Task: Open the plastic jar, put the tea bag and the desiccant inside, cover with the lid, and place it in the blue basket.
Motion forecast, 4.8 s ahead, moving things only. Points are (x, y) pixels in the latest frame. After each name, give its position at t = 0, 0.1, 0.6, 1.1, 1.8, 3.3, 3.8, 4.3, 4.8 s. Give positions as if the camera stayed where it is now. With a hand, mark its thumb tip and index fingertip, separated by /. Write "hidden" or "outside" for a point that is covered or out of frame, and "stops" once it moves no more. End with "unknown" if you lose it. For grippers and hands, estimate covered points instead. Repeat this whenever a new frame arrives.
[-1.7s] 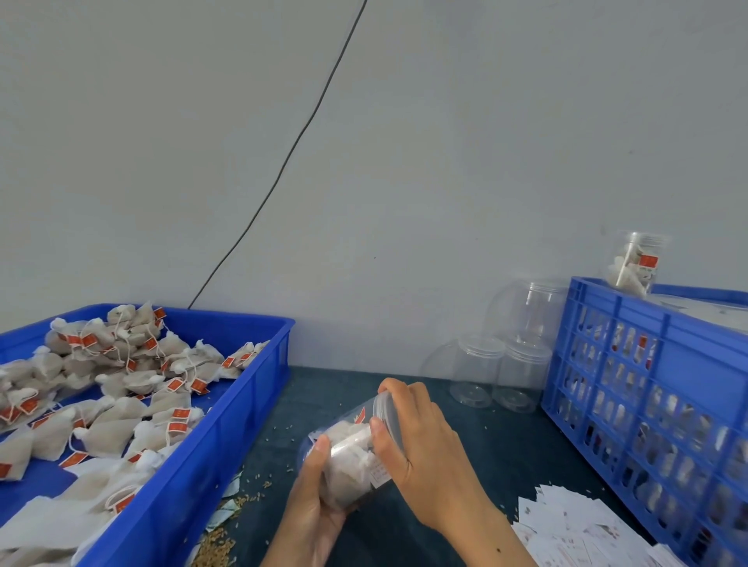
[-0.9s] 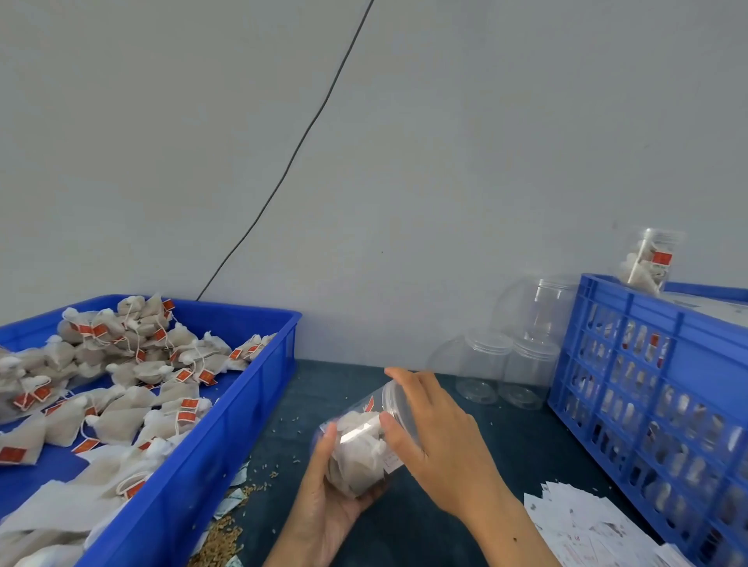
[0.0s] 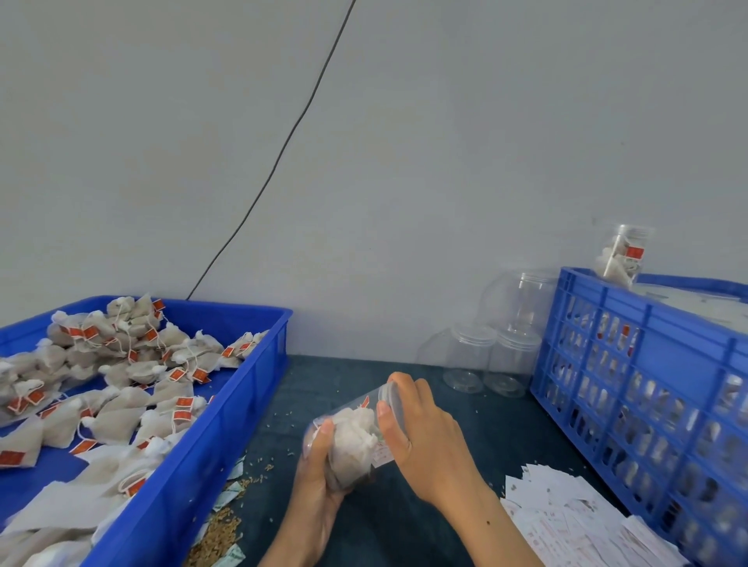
clear lidded jar filled with tea bags: (353, 438) (358, 436) (359, 411) (451, 370) (655, 257) outside outside outside outside
left hand: (333, 420)/(352, 410) (335, 420)/(352, 413) (314, 408)/(372, 403) (413, 362)/(462, 371) (619, 255)/(626, 234) outside outside outside outside
right hand: (380, 403)/(383, 388) (381, 398)/(383, 386) (364, 405)/(417, 376) (426, 364)/(478, 339) (639, 245)/(648, 227) outside outside outside outside

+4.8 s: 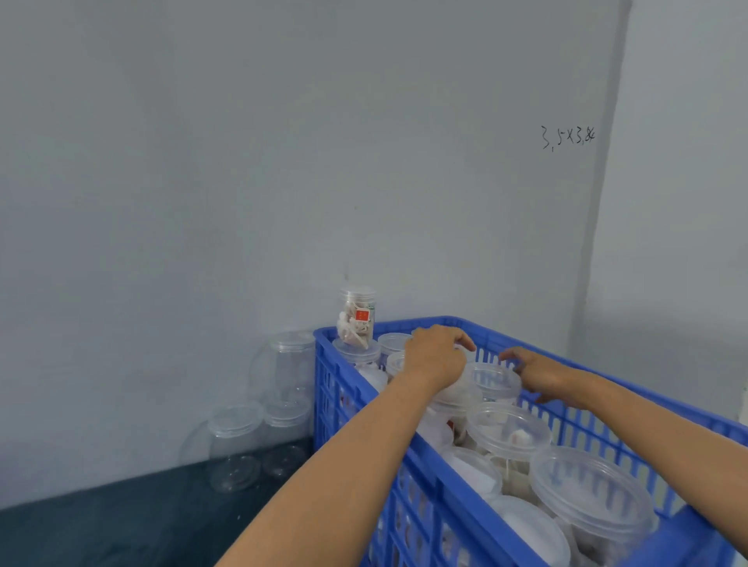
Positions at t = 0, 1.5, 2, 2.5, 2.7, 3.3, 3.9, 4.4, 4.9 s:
empty clear plastic jar: (235, 450) (236, 449) (203, 433) outside outside outside outside outside outside
round clear plastic lid: (235, 420) (239, 419) (209, 401) (101, 500) outside outside outside outside outside
left hand: (449, 351)/(472, 349) (242, 478)/(216, 437) (221, 446)/(184, 411) outside/(33, 550) outside outside outside outside outside
right hand: (521, 384)/(498, 363) (241, 463)/(250, 449) (208, 453)/(227, 423) (132, 495)/(134, 481) (75, 547)/(98, 543) outside outside outside outside

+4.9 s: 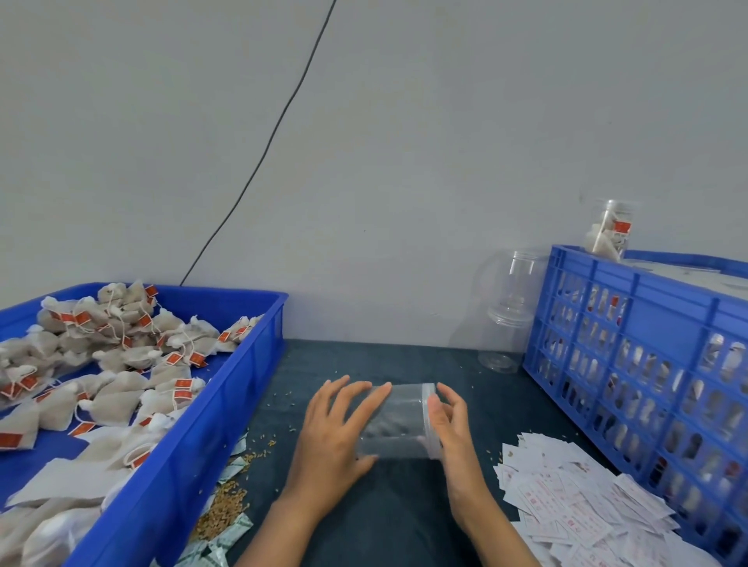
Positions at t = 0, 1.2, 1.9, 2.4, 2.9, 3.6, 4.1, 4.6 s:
left hand: (377, 467)/(385, 386) (367, 451)/(373, 382) (360, 451)/(372, 382) (356, 453)/(374, 384) (356, 453)/(373, 384) (369, 454)/(376, 383) stops
right hand: (427, 399)/(426, 381) (408, 411)/(436, 374) (401, 439)/(427, 373) (403, 422)/(415, 381) (407, 421)/(419, 381) (424, 402)/(425, 378) (413, 412)/(424, 384) (422, 409)/(422, 383)

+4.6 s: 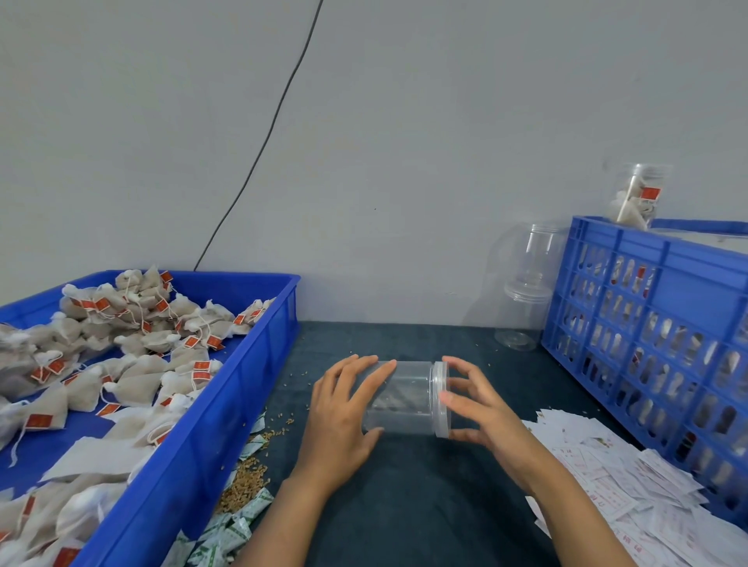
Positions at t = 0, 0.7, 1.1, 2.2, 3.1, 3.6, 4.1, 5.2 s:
empty clear plastic jar: (402, 399) (410, 403) (389, 382) (384, 404) (384, 393) stops
round clear plastic lid: (441, 399) (448, 402) (464, 381) (453, 438) (452, 425) stops
bunch of white tea bags with red tags: hidden hidden hidden hidden hidden hidden (196, 370) (180, 335)
left hand: (381, 434)/(389, 359) (391, 439)/(396, 366) (397, 429)/(372, 351) (401, 449)/(370, 388) (393, 359)/(349, 326) (191, 356)/(208, 337) (207, 413)/(217, 373) (179, 352)/(188, 332)
right hand: (439, 386)/(438, 360) (430, 390)/(440, 360) (437, 415)/(438, 344) (444, 463)/(454, 415) (444, 321)/(412, 313) (269, 325)/(231, 307) (210, 345)/(187, 339) (186, 331)/(188, 334)

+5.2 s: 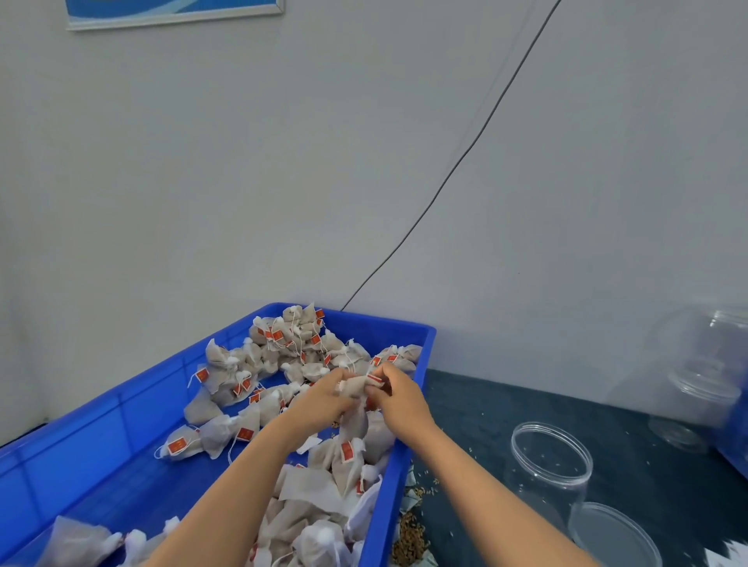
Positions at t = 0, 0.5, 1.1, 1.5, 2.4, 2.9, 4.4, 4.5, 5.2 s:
bunch of white tea bags with red tags: (359, 387) (372, 353) (389, 377) (425, 378) (444, 400) (398, 368) (369, 384) (367, 378) (393, 365)
left hand: (358, 402)/(362, 384) (372, 342)/(381, 354) (389, 368)/(408, 381) (429, 378)/(425, 399) (348, 436)/(349, 428) (363, 356)/(363, 368) (349, 398)/(339, 395) (356, 385)/(348, 382) (364, 418)/(358, 402)
right hand: (364, 384)/(368, 389) (381, 352)/(384, 353) (389, 379)/(384, 363) (430, 373)/(438, 375) (447, 376)/(451, 381) (410, 347)/(410, 351) (361, 379)/(365, 370) (352, 371)/(360, 368) (384, 348)/(387, 354)

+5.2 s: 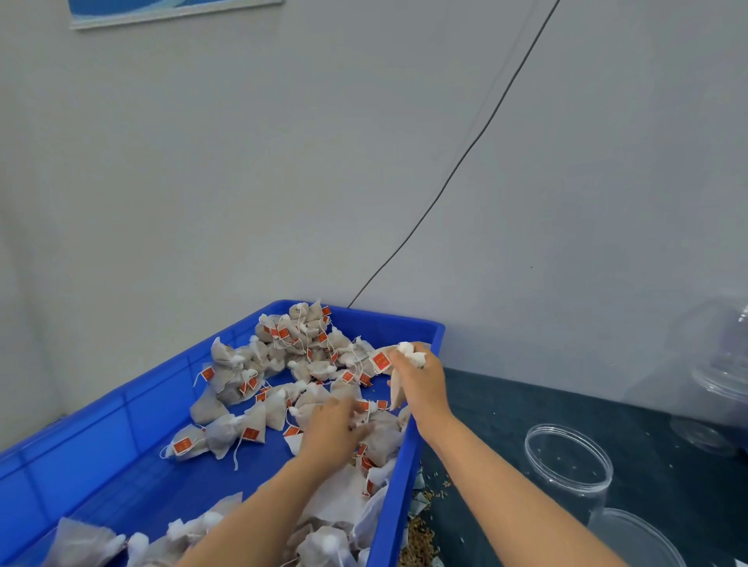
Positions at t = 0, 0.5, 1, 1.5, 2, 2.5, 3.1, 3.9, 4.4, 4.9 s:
bunch of white tea bags with red tags: (400, 364) (400, 366) (386, 378) (374, 384) (385, 379) (389, 375) (385, 376) (386, 379) (452, 364) (589, 349)
left hand: (371, 418)/(365, 402) (372, 407)/(372, 415) (350, 361)/(347, 364) (359, 373)/(356, 331) (381, 436)/(378, 435) (347, 392)/(341, 391) (355, 382)/(344, 357) (382, 388)/(360, 361) (466, 341)/(475, 350) (634, 320)/(643, 345)
right hand: (390, 346)/(394, 352) (393, 349)/(393, 353) (371, 363)/(370, 366) (359, 382)/(358, 386) (370, 367)/(374, 364) (383, 360)/(390, 350) (383, 362)/(381, 360) (379, 363)/(375, 360) (436, 340)/(447, 364) (579, 316)/(594, 302)

